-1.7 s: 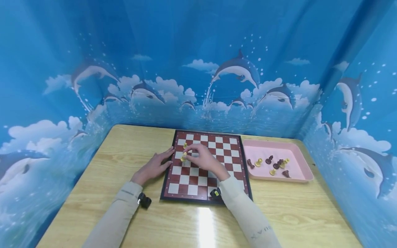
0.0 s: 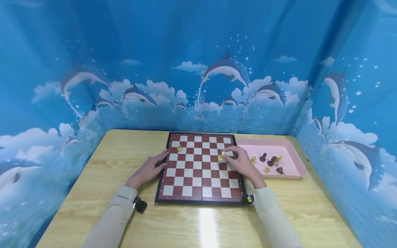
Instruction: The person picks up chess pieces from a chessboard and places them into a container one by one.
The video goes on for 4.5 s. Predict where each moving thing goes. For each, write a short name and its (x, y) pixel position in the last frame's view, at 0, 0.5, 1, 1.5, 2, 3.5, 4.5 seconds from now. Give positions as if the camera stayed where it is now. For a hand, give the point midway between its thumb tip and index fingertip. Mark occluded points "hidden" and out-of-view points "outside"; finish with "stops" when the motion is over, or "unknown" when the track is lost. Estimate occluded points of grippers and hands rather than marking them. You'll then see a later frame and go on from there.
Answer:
tall yellow chess piece: (221, 156) (238, 152) (244, 148) (244, 147) (244, 148) hidden (252, 158)
right hand: (221, 154) (239, 149) (245, 145) (245, 145) (245, 145) (240, 148) (215, 148)

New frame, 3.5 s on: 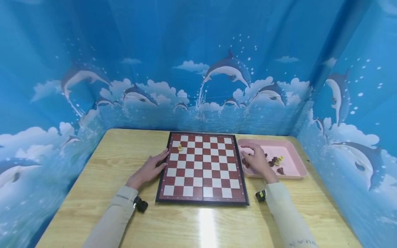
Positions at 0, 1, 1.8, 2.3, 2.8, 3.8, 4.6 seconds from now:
yellow chess pawn: (180, 147) (180, 147) (180, 147) (180, 147) (180, 147) (180, 145) (197, 151)
right hand: (241, 148) (216, 148) (190, 147) (182, 146) (179, 147) (179, 144) (195, 150)

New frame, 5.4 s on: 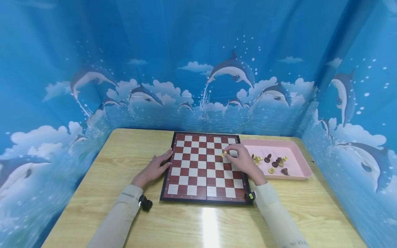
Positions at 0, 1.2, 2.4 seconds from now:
yellow chess pawn: (225, 153) (280, 158) hidden
right hand: (223, 153) (278, 156) unknown

